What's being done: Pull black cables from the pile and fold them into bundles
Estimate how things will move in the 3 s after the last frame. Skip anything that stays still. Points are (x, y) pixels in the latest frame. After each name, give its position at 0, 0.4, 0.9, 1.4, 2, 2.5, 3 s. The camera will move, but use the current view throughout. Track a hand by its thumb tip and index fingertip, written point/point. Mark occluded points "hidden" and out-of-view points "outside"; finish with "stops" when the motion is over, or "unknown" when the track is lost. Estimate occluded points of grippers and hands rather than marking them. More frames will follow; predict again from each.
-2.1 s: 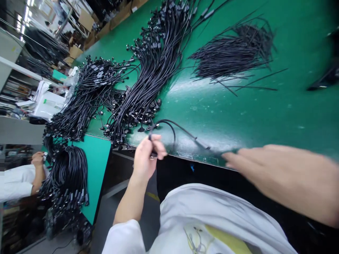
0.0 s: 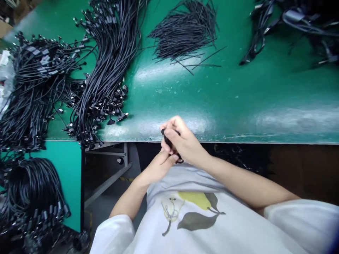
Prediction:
black cable with connectors: (171, 145) (173, 147) (178, 146) (183, 147) (182, 141) (190, 162) (147, 126)
left hand: (179, 155)/(181, 154) (174, 152)/(184, 156) (182, 154)/(186, 156) (183, 157)/(188, 163) (189, 157)/(189, 154) (190, 162)/(199, 170) (154, 127)/(160, 135)
right hand: (161, 132)/(167, 131) (159, 122)/(158, 130) (165, 117)/(165, 125) (172, 118)/(170, 131) (173, 118)/(174, 131) (180, 127)/(188, 142) (179, 114)/(175, 116)

